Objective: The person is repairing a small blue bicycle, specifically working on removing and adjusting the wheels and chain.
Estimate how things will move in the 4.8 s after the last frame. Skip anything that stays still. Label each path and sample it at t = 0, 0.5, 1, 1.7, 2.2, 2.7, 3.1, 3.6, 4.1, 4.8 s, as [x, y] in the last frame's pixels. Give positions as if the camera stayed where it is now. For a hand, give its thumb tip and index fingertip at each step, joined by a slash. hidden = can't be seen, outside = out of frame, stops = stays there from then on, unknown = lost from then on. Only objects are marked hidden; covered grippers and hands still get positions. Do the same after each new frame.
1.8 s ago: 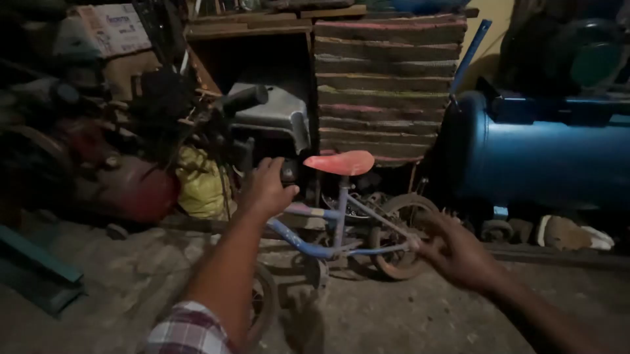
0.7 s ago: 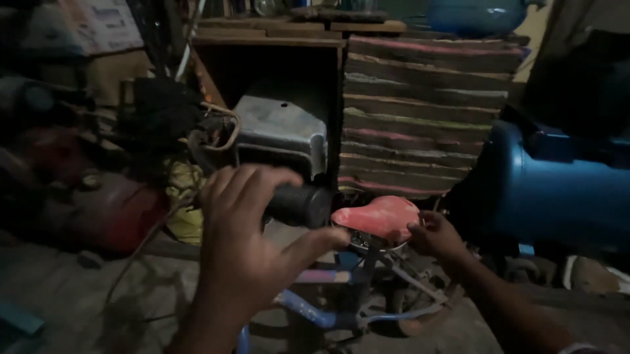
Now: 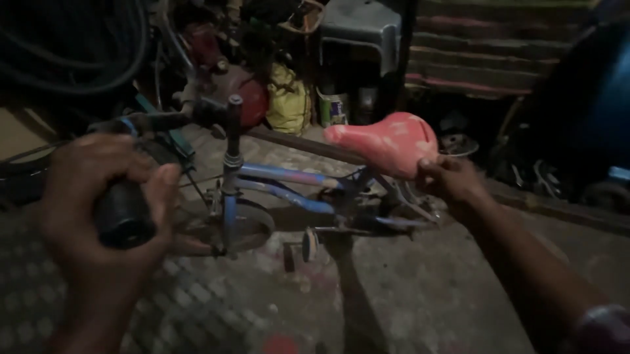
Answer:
small blue bicycle with red saddle: [315, 200] [312, 342] [324, 316] [320, 311] [315, 319] [309, 317] [308, 317] [307, 313] [305, 322] [331, 299]
left hand: [169, 178]/[144, 178] outside [151, 198]/[129, 186] [144, 156]/[119, 148] [140, 169]/[102, 158] [143, 163]/[117, 164] [93, 168]/[72, 156] [153, 162]/[124, 158] [47, 194]/outside [246, 250]/[233, 238]
right hand: [428, 161]/[426, 169] [431, 256]/[434, 267] [423, 246]/[427, 221] [406, 243]/[403, 209] [401, 232]/[401, 212] [400, 237]/[402, 213] [400, 251]/[402, 210] [403, 250]/[409, 219] [417, 227]/[417, 235] [497, 223]/[491, 224]

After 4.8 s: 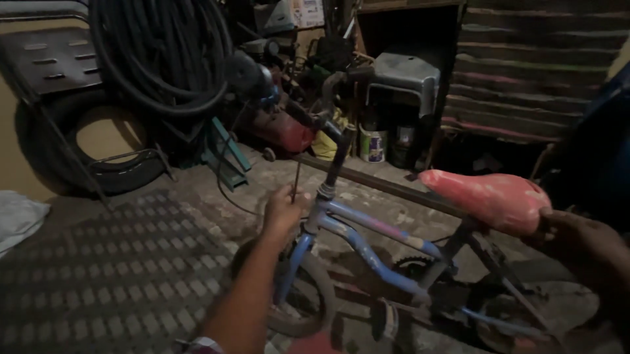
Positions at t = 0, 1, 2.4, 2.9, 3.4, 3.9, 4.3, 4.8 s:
small blue bicycle with red saddle: [379, 256] [416, 259] [293, 283] [293, 281] [281, 273] [292, 271] [319, 232] [372, 227]
left hand: [310, 198]/[299, 189] [369, 169]/[343, 150] [190, 198]/[182, 196] [191, 211]/[187, 216] [188, 230]/[185, 231] [165, 239]/[160, 240] [129, 217]/[149, 199] [273, 208]/[294, 216]
right hand: [567, 204]/[560, 210] [612, 232]/[606, 240] [420, 287]/[429, 291] [400, 269]/[408, 280] [303, 265]/[317, 295] [377, 315]/[386, 315] [427, 254]/[440, 256] [489, 258]/[503, 262]

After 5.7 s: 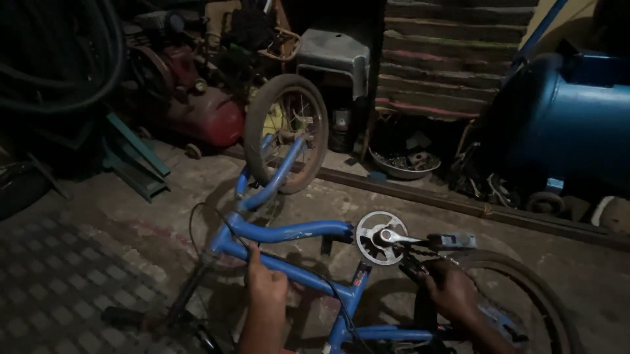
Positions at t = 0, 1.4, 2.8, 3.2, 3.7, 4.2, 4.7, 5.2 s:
small blue bicycle with red saddle: [330, 264] [348, 297] [344, 310] [339, 315] [336, 252] [334, 250] [328, 250] [325, 254]
left hand: [253, 246]/[261, 249] [258, 276]/[273, 276] [259, 247]/[259, 256] [256, 250]/[256, 254] [227, 177]/[223, 180] [230, 182]/[208, 172] [213, 209]/[194, 196] [201, 216]/[183, 207]
right hand: [422, 274]/[426, 266] [439, 326]/[437, 329] [451, 320]/[464, 329] [430, 326]/[430, 321] [428, 267]/[434, 273] [432, 294]/[437, 301] [415, 275]/[425, 274] [433, 259]/[429, 253]

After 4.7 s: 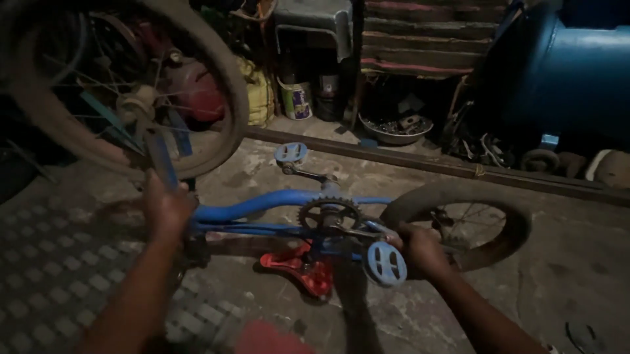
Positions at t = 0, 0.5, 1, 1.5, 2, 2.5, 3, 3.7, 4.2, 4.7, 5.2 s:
left hand: [183, 184]/[162, 173] [173, 193]/[155, 185] [298, 207]/[281, 181] [323, 229]/[311, 192] [421, 214]/[409, 185] [446, 271]/[436, 241] [398, 273]/[387, 231] [431, 269]/[424, 235] [527, 300]/[514, 262] outside outside
right hand: [389, 238]/[400, 236] [401, 220]/[399, 215] [369, 200]/[371, 182] [425, 216]/[423, 204] [528, 222]/[530, 195] [621, 339]/[627, 324] outside outside outside outside outside

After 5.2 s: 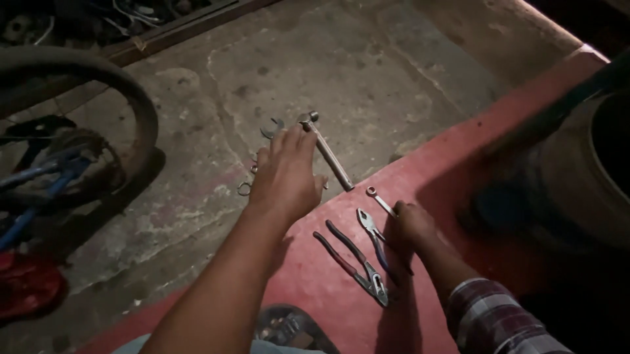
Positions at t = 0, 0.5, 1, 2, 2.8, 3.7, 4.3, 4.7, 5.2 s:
small blue bicycle with red saddle: [44, 177] [44, 177] [44, 177] outside outside outside outside hidden hidden
silver ring spanner: [393, 213] [330, 139] outside outside hidden hidden hidden hidden hidden
left hand: [323, 181]/[310, 131] [266, 157]/[245, 98] outside unknown
right hand: [395, 216]/[397, 216] [352, 144]/[344, 137] outside outside outside unknown

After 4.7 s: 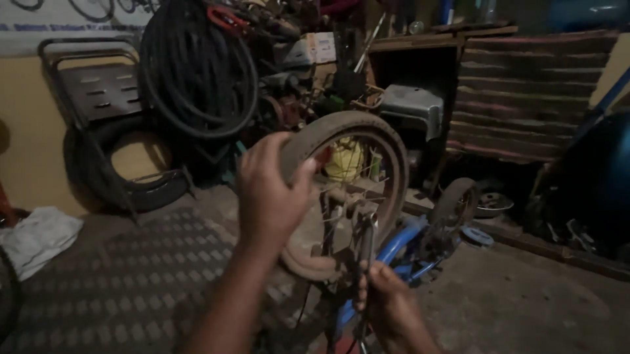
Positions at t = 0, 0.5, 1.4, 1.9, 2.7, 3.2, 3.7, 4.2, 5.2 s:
small blue bicycle with red saddle: [389, 251] [377, 237] [375, 245] [375, 250] [378, 269] [379, 260] [380, 260] [377, 253] [387, 258]
silver ring spanner: [367, 275] [333, 259] [342, 253] [324, 246] [344, 261] [341, 256] [354, 248] [376, 245] [316, 234]
left hand: [312, 158]/[291, 134] [303, 176]/[279, 144] [309, 170]/[282, 133] [309, 166]/[280, 144] [305, 167]/[280, 130] [299, 177]/[279, 143] [291, 176]/[281, 143] [292, 179]/[277, 141] [301, 185]/[284, 149]
right hand: [373, 264]/[362, 266] [347, 248]/[327, 254] [335, 264]/[323, 288] [323, 251]/[305, 268] [339, 262]/[329, 283] [320, 293]/[331, 310] [341, 294]/[349, 297] [383, 274]/[388, 272] [280, 282]/[266, 260]

